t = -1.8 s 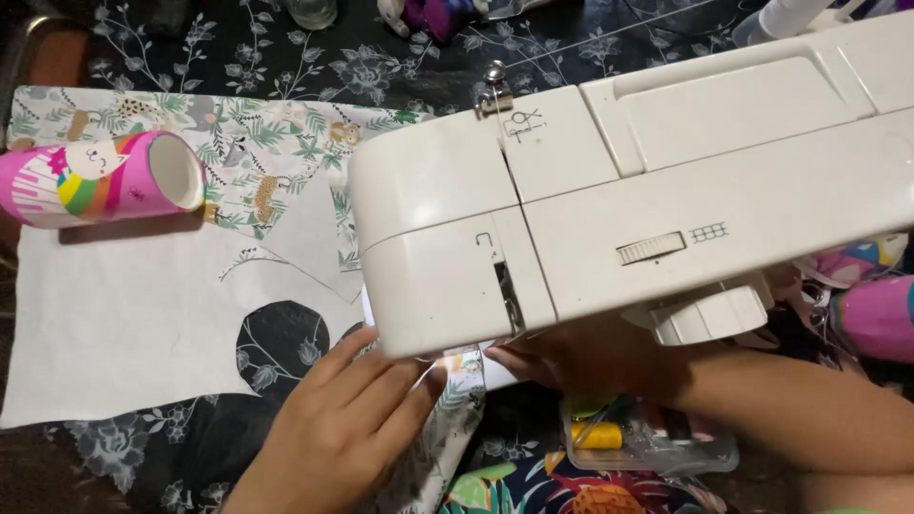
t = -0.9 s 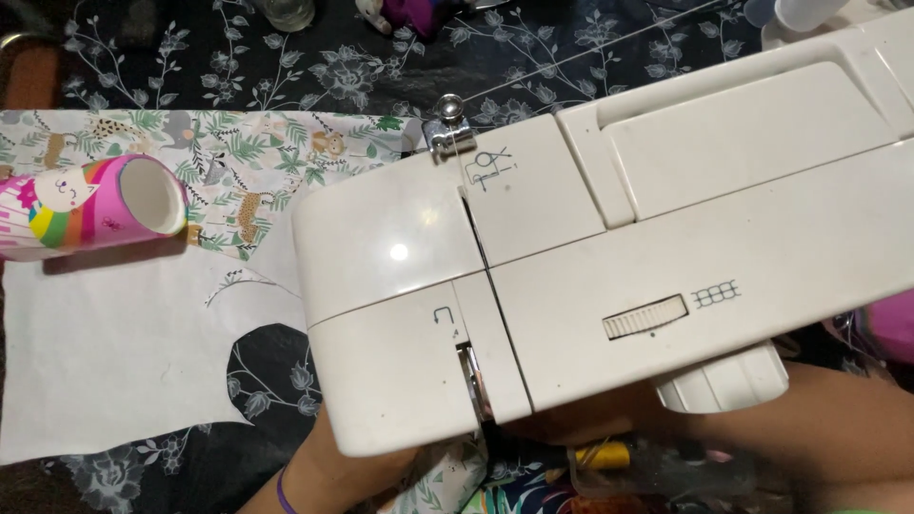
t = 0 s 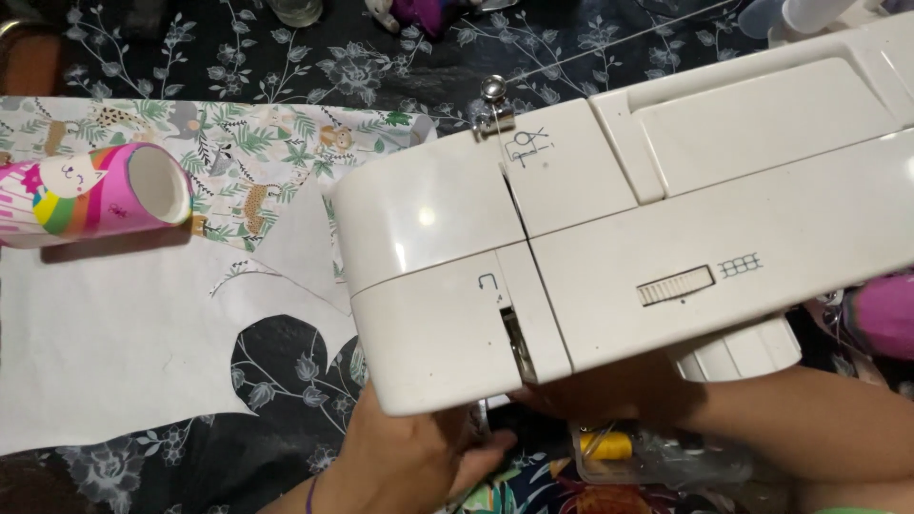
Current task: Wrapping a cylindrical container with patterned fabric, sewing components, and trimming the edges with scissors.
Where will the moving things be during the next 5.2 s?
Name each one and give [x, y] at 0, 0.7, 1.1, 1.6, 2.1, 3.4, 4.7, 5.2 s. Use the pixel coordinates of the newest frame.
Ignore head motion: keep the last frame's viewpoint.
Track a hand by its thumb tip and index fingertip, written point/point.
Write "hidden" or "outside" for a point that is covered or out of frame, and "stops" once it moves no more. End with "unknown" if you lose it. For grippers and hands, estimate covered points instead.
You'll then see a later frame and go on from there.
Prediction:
small jungle-print fabric piece: [480, 421] [445, 470] [445, 470] [447, 471] [376, 402] [466, 477] [438, 464] [452, 449]
left hand: [508, 437]/[471, 365] [445, 399]/[471, 360] [447, 396]/[471, 364] [442, 404]/[473, 359] [469, 396]/[485, 370] [453, 381]/[457, 368] [450, 381]/[469, 374] [442, 392]/[474, 364]
right hand: [520, 391]/[517, 360] [492, 376]/[486, 325] [496, 379]/[486, 340] [497, 373]/[491, 333] [508, 368]/[515, 364] [478, 399]/[470, 382] [468, 425]/[463, 399] [492, 378]/[516, 367]

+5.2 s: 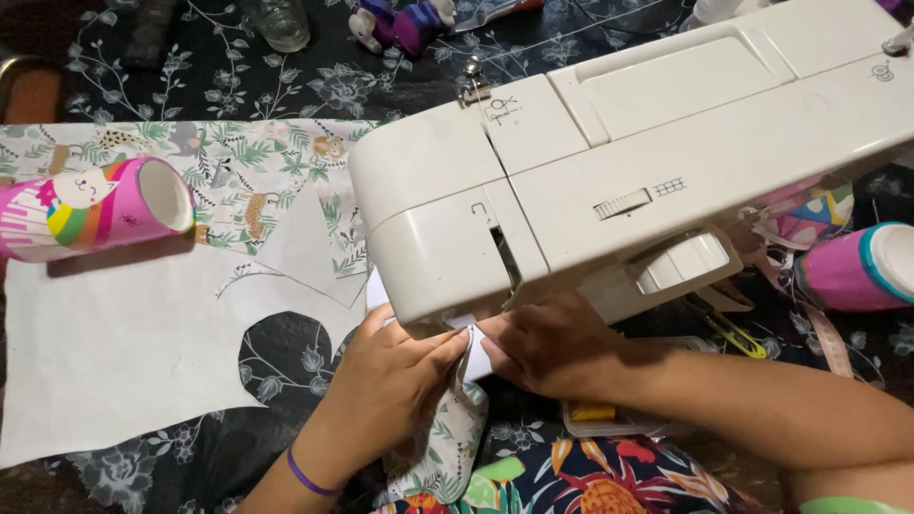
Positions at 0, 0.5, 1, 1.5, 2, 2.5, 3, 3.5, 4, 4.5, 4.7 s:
small jungle-print fabric piece: [454, 414] [471, 414] [482, 406] [465, 403] [467, 412] [446, 419] [446, 414] [453, 417] [472, 413] [483, 415] [491, 413]
left hand: [442, 360]/[469, 332] [464, 359]/[474, 329] [474, 352]/[478, 323] [395, 362]/[420, 340] [456, 330]/[449, 332] [439, 346]/[459, 324] [435, 344]/[446, 343] [437, 346]/[443, 355] [458, 342]/[448, 365] [468, 339]/[464, 352] [469, 343]/[460, 362]
right hand: [486, 350]/[508, 339] [486, 341]/[499, 331] [513, 331]/[504, 315] [504, 382]/[477, 339] [511, 398]/[473, 372] [465, 419]/[446, 375] [463, 416]/[447, 371] [472, 418]/[454, 370] [494, 414]/[464, 363] [516, 393]/[477, 358] [506, 381]/[481, 352]

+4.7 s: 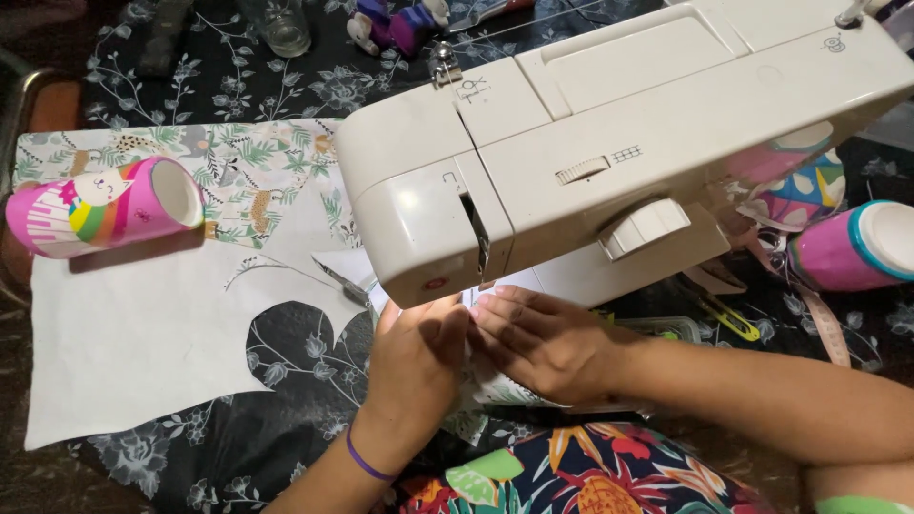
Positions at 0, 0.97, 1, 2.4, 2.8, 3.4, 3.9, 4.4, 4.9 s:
small jungle-print fabric piece: [483, 385] [417, 356] [417, 358] [455, 351] [470, 355] [490, 357] [475, 370] [465, 381] [482, 319]
left hand: [462, 320]/[453, 338] [334, 320]/[330, 291] [332, 316]/[328, 286] [368, 303]/[369, 278] [368, 301]/[391, 280] [427, 309]/[445, 302] [436, 319]/[461, 291] [449, 314]/[458, 304] [433, 323]/[436, 298]
right hand: [497, 355]/[473, 329] [474, 361]/[445, 328] [477, 358]/[446, 329] [534, 244]/[544, 253] [539, 247]/[551, 254] [499, 249]/[522, 256] [491, 314]/[489, 294] [491, 367]/[470, 340] [474, 376]/[474, 360]

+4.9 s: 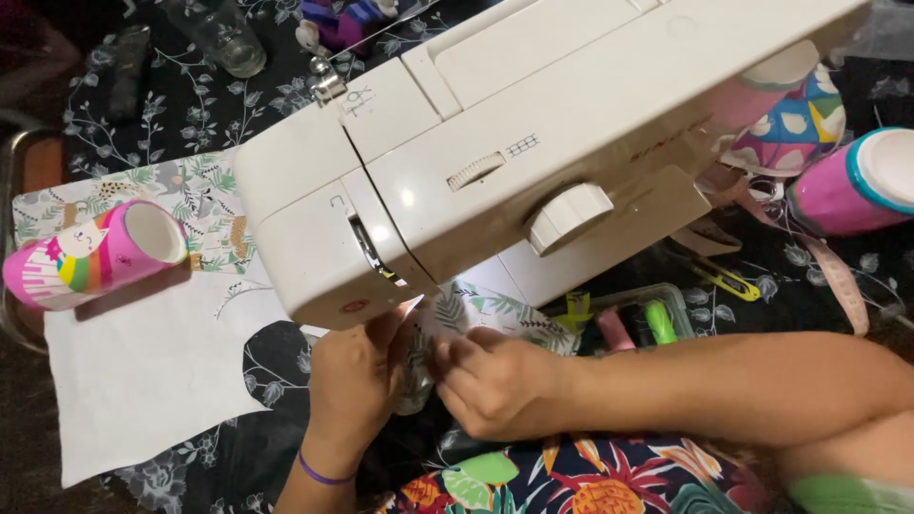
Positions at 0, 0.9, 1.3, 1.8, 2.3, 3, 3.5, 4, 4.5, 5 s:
small jungle-print fabric piece: [450, 321] [461, 339] [472, 346] [477, 349] [470, 359] [474, 343] [476, 344] [444, 351] [437, 362] [406, 367]
left hand: [406, 330]/[405, 305] [415, 341]/[439, 308] [425, 339]/[443, 306] [414, 346]/[443, 305] [401, 341]/[436, 303] [413, 321]/[440, 300] [423, 334]/[449, 299] [416, 315]/[415, 310] [415, 316]/[430, 311] [396, 310]/[395, 317]
right hand: [441, 382]/[443, 365] [412, 421]/[425, 403] [478, 305]/[466, 297] [496, 301]/[471, 304] [489, 313]/[467, 305] [490, 306]/[489, 299] [484, 302]/[475, 297] [498, 322]/[451, 316] [468, 343]/[437, 335] [451, 362]/[422, 352]

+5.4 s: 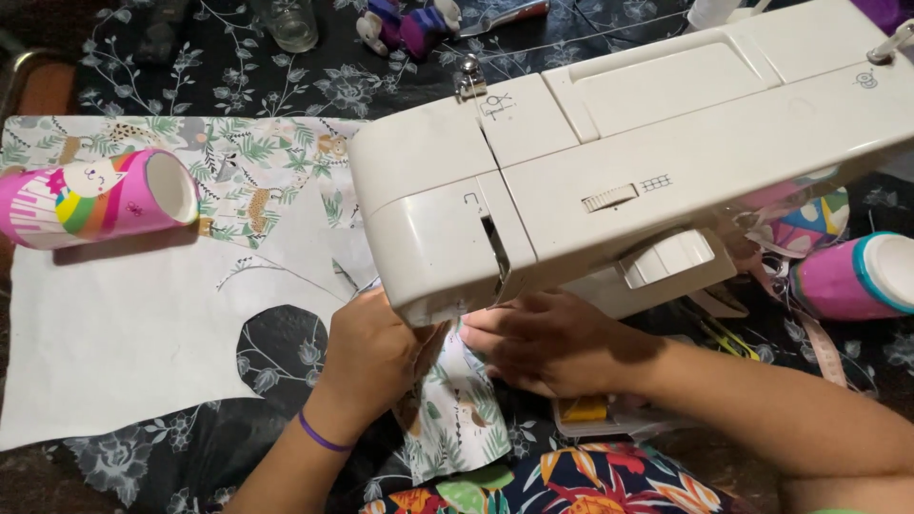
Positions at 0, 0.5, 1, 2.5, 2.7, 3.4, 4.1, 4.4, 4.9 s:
small jungle-print fabric piece: [450, 388] [442, 383] [426, 413] [446, 387] [448, 388] [477, 379] [484, 367] [451, 381] [419, 398]
left hand: [449, 316]/[426, 337] [433, 317]/[394, 339] [424, 307]/[400, 339] [456, 328]/[465, 315] [454, 329]/[459, 319] [478, 337]/[469, 311] [476, 341]/[465, 319] [438, 332]/[426, 327] [433, 308]/[407, 336]
right hand: [488, 370]/[462, 345] [473, 392]/[452, 366] [452, 402]/[412, 364] [474, 332]/[492, 330] [475, 333]/[509, 335] [485, 323]/[512, 329] [495, 334]/[484, 321] [486, 406]/[454, 353] [444, 446]/[424, 362]

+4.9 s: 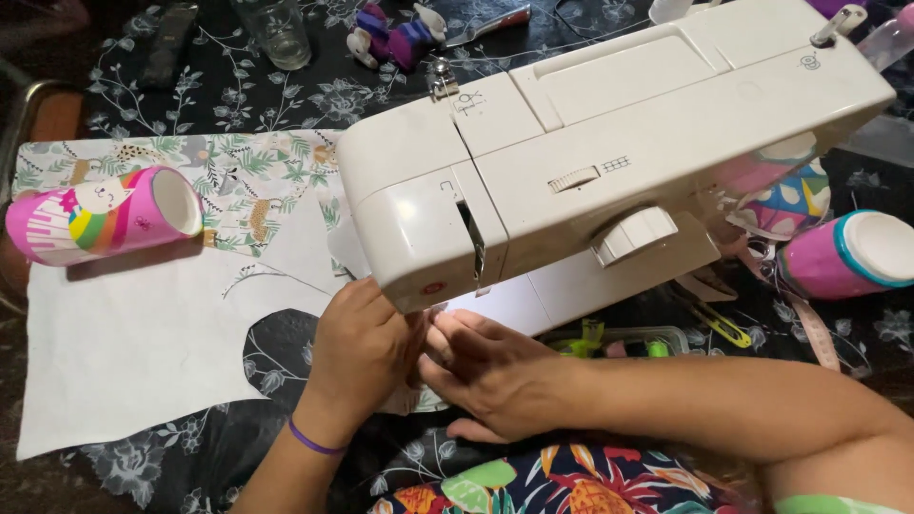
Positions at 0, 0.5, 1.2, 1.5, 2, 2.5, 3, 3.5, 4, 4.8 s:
small jungle-print fabric piece: [417, 388] [414, 391] [421, 389] [433, 376] [440, 369] [367, 281] [363, 300] [364, 305] [456, 341] [417, 357]
left hand: [426, 301]/[403, 329] [421, 326]/[430, 322] [428, 327]/[433, 326] [431, 319]/[441, 318] [433, 320]/[446, 306] [443, 321]/[425, 339] [457, 329]/[444, 342] [455, 305]/[458, 315] [432, 312]/[425, 305] [427, 298]/[418, 306]
right hand: [444, 435]/[421, 355] [444, 433]/[422, 367] [460, 423]/[417, 381] [460, 384]/[442, 347] [460, 375]/[461, 307] [466, 378]/[474, 303] [480, 379]/[484, 307] [487, 370]/[492, 305] [494, 375]/[474, 313] [435, 370]/[424, 350]

